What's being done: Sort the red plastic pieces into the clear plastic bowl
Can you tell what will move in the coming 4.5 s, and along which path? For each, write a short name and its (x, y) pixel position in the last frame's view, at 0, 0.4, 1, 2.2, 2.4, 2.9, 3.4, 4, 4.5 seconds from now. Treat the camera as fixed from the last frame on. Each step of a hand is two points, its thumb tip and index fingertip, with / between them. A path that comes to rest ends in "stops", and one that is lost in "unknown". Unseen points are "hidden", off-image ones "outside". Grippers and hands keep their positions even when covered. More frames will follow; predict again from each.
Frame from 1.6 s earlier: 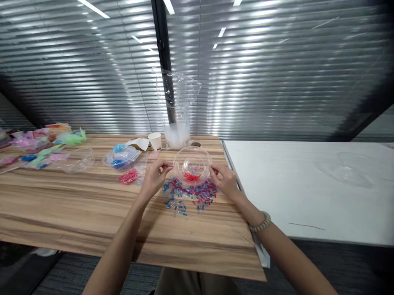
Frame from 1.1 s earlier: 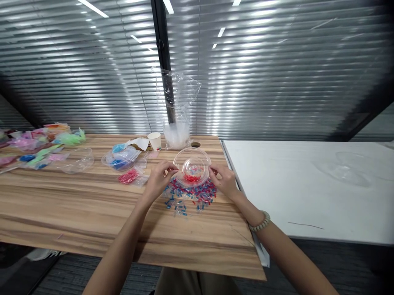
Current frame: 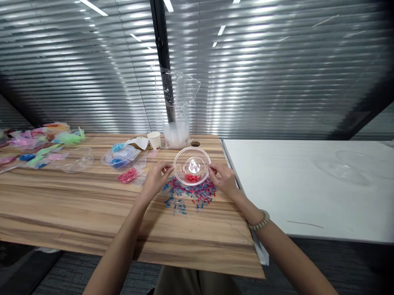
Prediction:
left hand: (173, 168)/(173, 170) (173, 171)/(173, 173) (172, 181)/(173, 181) (173, 184)/(175, 185) stops

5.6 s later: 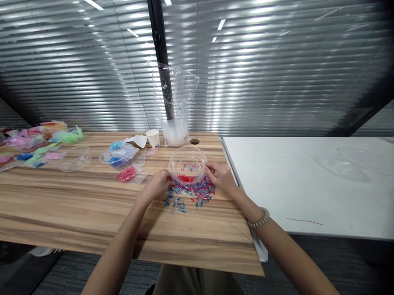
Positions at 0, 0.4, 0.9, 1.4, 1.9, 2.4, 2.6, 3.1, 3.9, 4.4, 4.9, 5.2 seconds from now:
small red plastic piece: hidden hidden hidden hidden hidden hidden hidden hidden (166, 168) (177, 168) (182, 169) (180, 170)

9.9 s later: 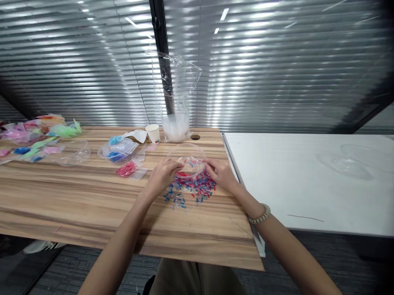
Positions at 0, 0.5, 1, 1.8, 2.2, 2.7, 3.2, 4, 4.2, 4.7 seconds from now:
clear plastic bowl: (187, 161) (187, 161) (186, 161) (186, 159) (186, 159) (189, 158) (189, 158) (186, 166) (187, 166) (194, 151)
left hand: (179, 168)/(184, 168) (179, 168)/(182, 169) (180, 168)/(182, 168) (182, 171)/(184, 171) (182, 171)/(184, 171) (177, 164)/(177, 167) (175, 161)/(176, 163) (180, 168)/(182, 171) (181, 170)/(185, 171) (165, 164)/(166, 166)
right hand: (206, 165)/(200, 162) (206, 166)/(200, 162) (206, 166)/(200, 163) (206, 166)/(200, 162) (206, 166)/(200, 163) (206, 166)/(201, 163) (206, 169)/(200, 165) (209, 171)/(202, 169) (209, 170)/(203, 168) (218, 161)/(212, 159)

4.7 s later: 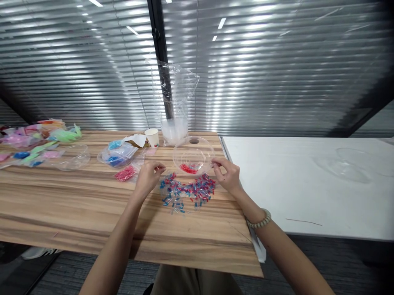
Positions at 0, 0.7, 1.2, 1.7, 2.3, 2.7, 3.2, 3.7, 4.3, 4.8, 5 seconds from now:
clear plastic bowl: (193, 156) (192, 159) (192, 161) (192, 161) stops
small red plastic piece: hidden hidden hidden (172, 177) (172, 177) hidden hidden hidden (168, 166) (183, 167) hidden
left hand: (164, 168)/(166, 170) (175, 174)/(176, 175) (175, 175)/(176, 174) (172, 176)/(174, 176) (169, 174)/(174, 176) (170, 175)/(174, 177) (172, 176)/(175, 177) (174, 177)/(175, 177) (168, 161)/(167, 162) (180, 172)/(187, 170) (174, 165)/(176, 164)
right hand: (216, 165)/(211, 163) (214, 167)/(208, 164) (213, 167)/(206, 164) (213, 167)/(207, 164) (214, 167)/(207, 165) (214, 167)/(207, 165) (213, 166)/(207, 164) (214, 166)/(207, 164) (213, 167)/(207, 163) (209, 170)/(203, 167) (213, 167)/(206, 164)

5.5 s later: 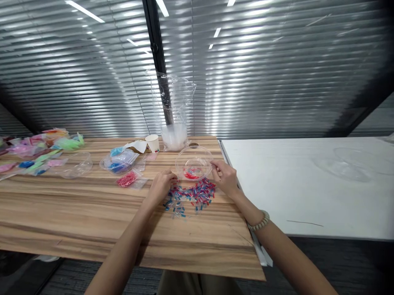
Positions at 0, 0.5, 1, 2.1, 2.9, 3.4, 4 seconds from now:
clear plastic bowl: (194, 163) (193, 165) (193, 165) (193, 167) (191, 171) (195, 165) (195, 164)
small red plastic piece: hidden hidden hidden (169, 168) (186, 174) hidden hidden
left hand: (173, 181)/(178, 182) (173, 181)/(177, 182) (175, 180)/(177, 181) (168, 168)/(170, 166) (180, 178)/(187, 175) (174, 169)/(176, 166) (181, 180)/(184, 182)

